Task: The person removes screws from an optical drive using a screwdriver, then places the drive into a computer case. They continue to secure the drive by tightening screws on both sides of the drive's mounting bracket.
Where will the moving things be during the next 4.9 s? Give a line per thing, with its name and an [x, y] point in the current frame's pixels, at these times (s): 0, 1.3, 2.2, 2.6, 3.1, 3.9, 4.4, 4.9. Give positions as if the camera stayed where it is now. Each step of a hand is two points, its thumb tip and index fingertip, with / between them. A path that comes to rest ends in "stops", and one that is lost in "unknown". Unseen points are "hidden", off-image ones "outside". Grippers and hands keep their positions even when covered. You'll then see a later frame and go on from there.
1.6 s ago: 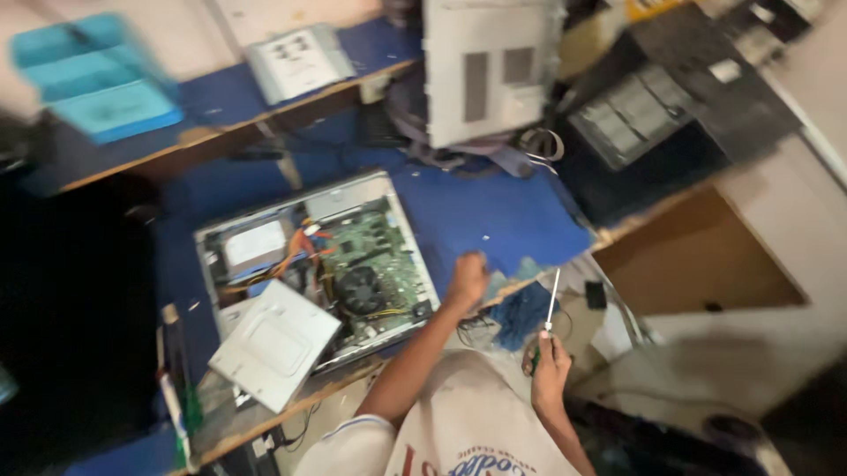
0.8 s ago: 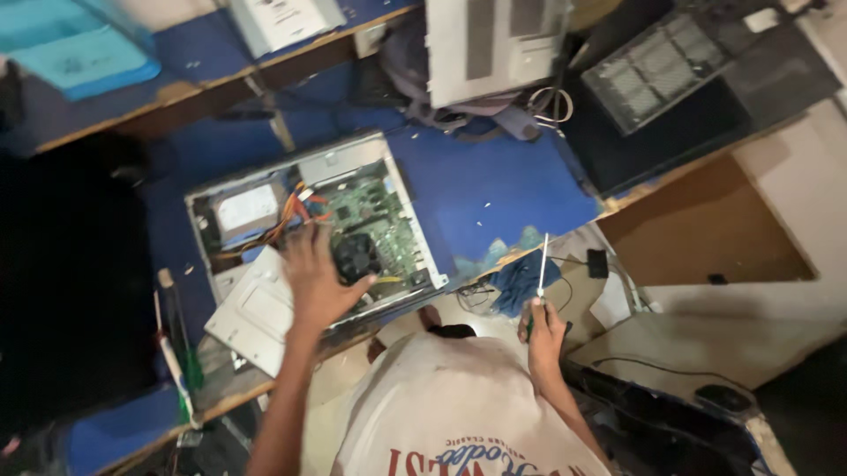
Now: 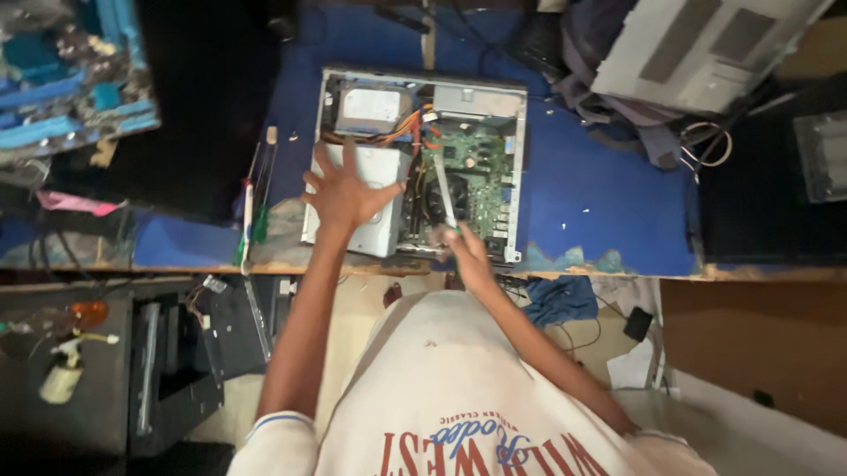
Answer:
silver optical drive: [360, 201] [352, 221] stops
short green-handled screwdriver: [447, 205] [432, 282] [427, 287] [433, 286] [436, 284] [437, 277] stops
left hand: [402, 190]/[345, 137] [314, 225]/[300, 226] [396, 171]/[365, 152] stops
right hand: [441, 216]/[430, 211] [433, 292]/[429, 283] [425, 300]/[423, 286] [432, 284]/[421, 280] [441, 299]/[442, 275] [446, 281]/[442, 278] [440, 294]/[440, 281] [454, 290]/[447, 282]

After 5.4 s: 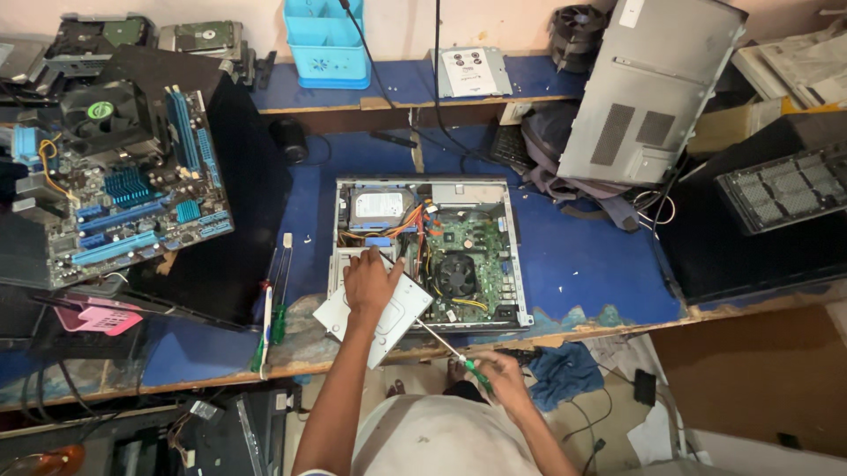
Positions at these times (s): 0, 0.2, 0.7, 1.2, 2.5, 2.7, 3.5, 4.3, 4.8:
short green-handled screwdriver: [457, 356] [455, 353] [456, 358] [455, 358] [452, 358] [454, 361] [454, 360] [483, 322] [412, 261]
left hand: [403, 259]/[375, 248] [404, 260]/[375, 250] [404, 259]/[374, 247] [403, 259]/[374, 248] [404, 261]/[372, 247] [403, 261]/[372, 248] [404, 259]/[372, 246] [418, 326]/[422, 331] [412, 318]/[416, 316]
right hand: [468, 359]/[462, 351] [467, 368]/[466, 355] [468, 362]/[461, 361] [470, 363]/[461, 366] [462, 372]/[459, 360] [466, 369]/[461, 367] [470, 367]/[467, 367] [455, 321]/[477, 337] [395, 282]/[408, 284]

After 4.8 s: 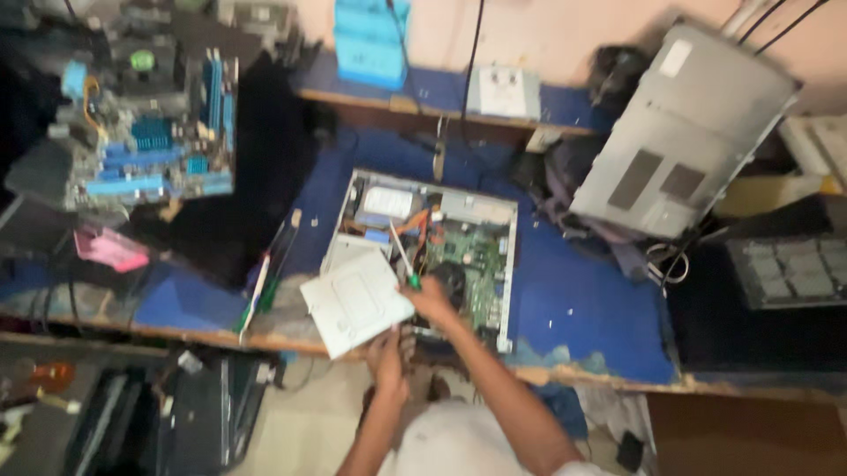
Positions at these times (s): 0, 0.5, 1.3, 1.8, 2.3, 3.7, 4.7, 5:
short green-handled screwdriver: [406, 264] [412, 281] [410, 282] [409, 284] [407, 286] [408, 289] [442, 316] [505, 340]
left hand: [396, 320]/[401, 319] [382, 326]/[386, 329] [381, 322]/[380, 321] [374, 327]/[383, 332] [370, 332]/[372, 326] [378, 330]/[381, 327] [431, 355]/[433, 347] [487, 361]/[493, 355]
right hand: [385, 280]/[398, 286] [393, 295]/[410, 313] [394, 296]/[407, 314] [394, 298]/[409, 316] [392, 298]/[408, 315] [392, 298]/[408, 316] [438, 333]/[445, 340] [486, 360]/[486, 371]

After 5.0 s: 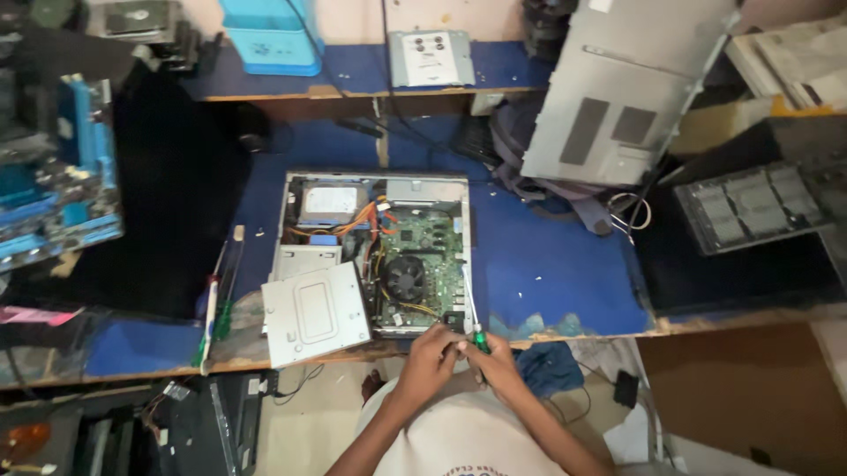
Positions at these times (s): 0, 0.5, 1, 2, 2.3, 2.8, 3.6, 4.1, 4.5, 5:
silver optical drive: [315, 313] [315, 313] [315, 313] [315, 313] [315, 313] [312, 321] [302, 337] [314, 347] [333, 338] [335, 339]
short green-handled screwdriver: [475, 317] [532, 309] [569, 305] [242, 344] [260, 306] stops
left hand: [457, 344]/[463, 338] [465, 358]/[474, 343] [450, 369]/[454, 358] [250, 359]/[239, 327] [263, 325]/[253, 308] [307, 330]/[293, 320] [278, 332]/[275, 309] [274, 377]/[277, 329] [277, 378]/[288, 339] [280, 360]/[305, 327]
right hand: [459, 342]/[461, 352] [522, 317]/[527, 316] [559, 303]/[548, 306] [416, 365]/[417, 354] [393, 334]/[397, 323] [370, 318]/[379, 299] [369, 339]/[383, 315] [400, 329]/[382, 326] [390, 346]/[367, 348] [381, 352]/[345, 363]

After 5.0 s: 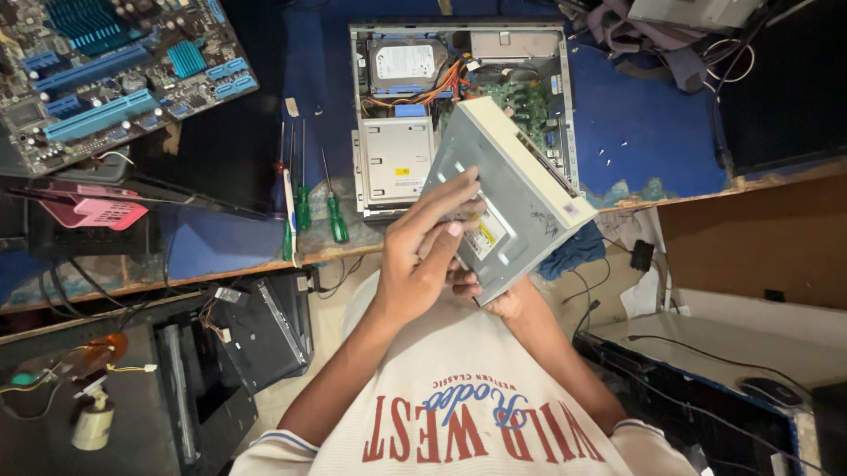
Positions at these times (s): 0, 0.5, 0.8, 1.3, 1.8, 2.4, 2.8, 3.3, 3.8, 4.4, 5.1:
silver optical drive: [503, 198] [481, 187] [483, 187] [484, 184] [430, 204] [403, 186] [404, 186] stops
long green-handled screwdriver: [290, 198] [290, 198] [290, 198] [290, 198] [290, 198] [290, 198] [290, 198] [291, 191] [380, 201] [486, 217] [477, 285]
left hand: [459, 222]/[473, 187] [433, 209]/[409, 157] [433, 209]/[409, 158] [434, 205]/[409, 153] [396, 223]/[388, 213] [364, 221]/[360, 220] [305, 251]/[290, 248] [298, 231]/[284, 226] [366, 260]/[341, 252] [382, 230]/[366, 226] [403, 228]/[405, 227]
right hand: [493, 222]/[457, 235] [542, 188]/[532, 171] [543, 193]/[535, 173] [544, 189]/[537, 169] [465, 169]/[466, 167] [425, 144]/[440, 142] [467, 155]/[473, 145] [471, 196]/[475, 184] [423, 247]/[417, 227] [506, 255]/[497, 239] [522, 324]/[503, 297]

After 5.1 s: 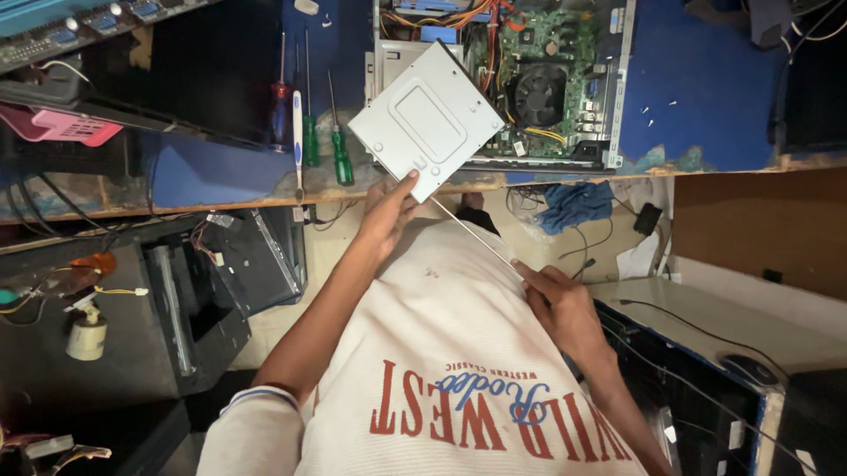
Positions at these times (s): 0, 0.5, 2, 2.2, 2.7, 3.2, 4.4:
silver optical drive: [426, 122] [427, 121] [434, 120] [435, 120] [437, 119] [436, 120] [440, 132]
long green-handled screwdriver: [492, 251] [493, 243] [508, 234] [509, 234] [523, 229] [522, 230] [520, 248]
left hand: [414, 173]/[416, 171] [415, 176]/[410, 172] [425, 175]/[426, 168] [425, 175]/[423, 169] [426, 176]/[422, 167] [428, 174]/[425, 168] [419, 180]/[432, 180]
right hand: [530, 292]/[515, 262] [534, 287]/[520, 259] [557, 282]/[541, 247] [560, 278]/[542, 246] [576, 266]/[552, 234] [575, 263]/[551, 234] [573, 293]/[549, 257]

